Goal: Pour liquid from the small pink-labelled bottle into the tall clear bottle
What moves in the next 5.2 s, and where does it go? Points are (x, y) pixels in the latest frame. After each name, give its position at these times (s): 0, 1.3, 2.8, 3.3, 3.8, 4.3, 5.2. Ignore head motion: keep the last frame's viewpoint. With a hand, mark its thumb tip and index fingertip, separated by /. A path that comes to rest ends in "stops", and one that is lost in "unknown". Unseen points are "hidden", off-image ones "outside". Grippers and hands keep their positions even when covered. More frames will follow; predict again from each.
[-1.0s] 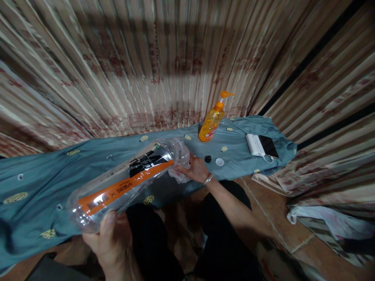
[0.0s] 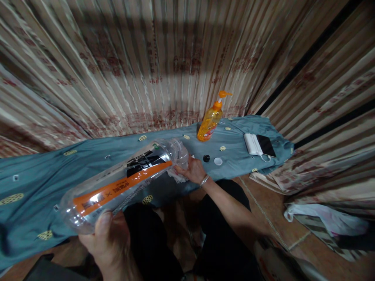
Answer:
left hand: (122, 201)/(105, 190) (123, 202)/(99, 185) (117, 207)/(105, 199) (117, 208)/(106, 198) (114, 210)/(98, 196) (113, 211)/(96, 195) (111, 210)/(92, 196)

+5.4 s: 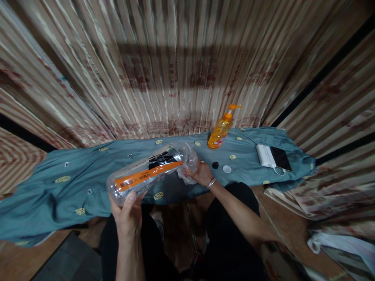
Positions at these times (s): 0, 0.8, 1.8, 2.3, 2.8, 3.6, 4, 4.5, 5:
left hand: (137, 188)/(124, 176) (138, 184)/(130, 177) (139, 187)/(133, 181) (139, 188)/(129, 183) (136, 188)/(127, 181) stops

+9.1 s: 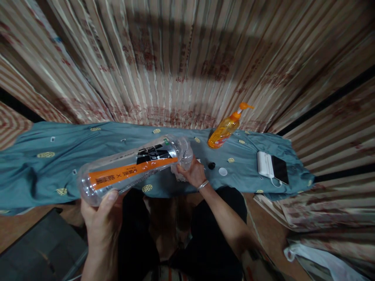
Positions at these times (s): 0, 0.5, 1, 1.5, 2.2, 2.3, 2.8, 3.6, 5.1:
left hand: (121, 184)/(110, 176) (119, 185)/(108, 172) (121, 185)/(107, 171) (121, 184)/(106, 169) (123, 184)/(112, 172) (123, 185)/(111, 173) (123, 185)/(111, 171) (123, 186)/(112, 174) (122, 187)/(107, 172)

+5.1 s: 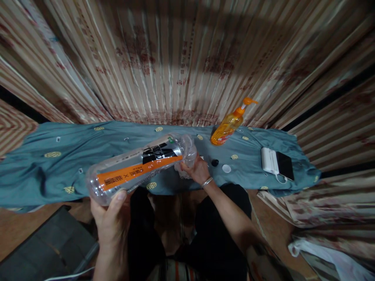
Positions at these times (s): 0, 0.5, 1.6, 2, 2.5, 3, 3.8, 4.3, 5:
right hand: (182, 164)/(189, 155) (181, 164)/(189, 154) (180, 165)/(195, 143) (181, 164)/(188, 147) (181, 163)/(187, 151) stops

